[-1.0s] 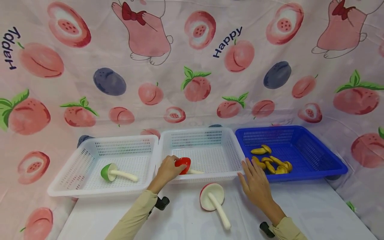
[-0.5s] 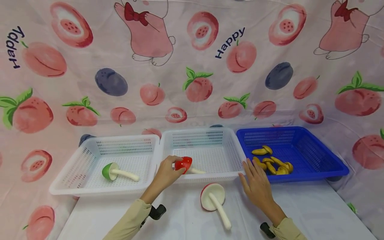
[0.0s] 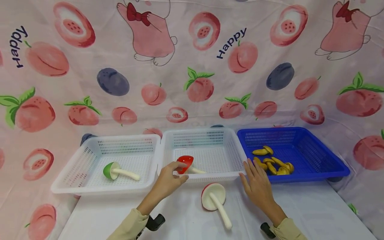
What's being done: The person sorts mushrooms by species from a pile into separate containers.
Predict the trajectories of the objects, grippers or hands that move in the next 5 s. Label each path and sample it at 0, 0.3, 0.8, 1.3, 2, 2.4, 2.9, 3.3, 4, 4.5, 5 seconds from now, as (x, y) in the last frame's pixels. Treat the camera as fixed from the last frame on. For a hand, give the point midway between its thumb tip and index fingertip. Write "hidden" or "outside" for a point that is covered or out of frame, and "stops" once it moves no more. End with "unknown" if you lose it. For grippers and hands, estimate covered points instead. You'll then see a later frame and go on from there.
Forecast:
large red-capped mushroom: (216, 201) (216, 201) (216, 201) (216, 201) (216, 201) (220, 201) (220, 202) (219, 203) (215, 195) (210, 180) (209, 170)
left hand: (189, 171) (193, 176) (200, 185) (206, 191) (210, 188) (214, 191) (217, 193) (218, 193) (213, 183) (207, 170) (205, 162)

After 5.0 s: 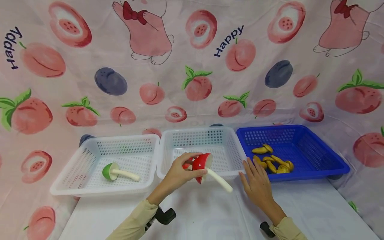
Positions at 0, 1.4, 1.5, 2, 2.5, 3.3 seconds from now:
large red-capped mushroom: (208, 170) (206, 155) (207, 156) (209, 160) (209, 161) (210, 156)
left hand: (204, 162) (203, 148) (204, 149) (208, 154) (208, 155) (208, 157)

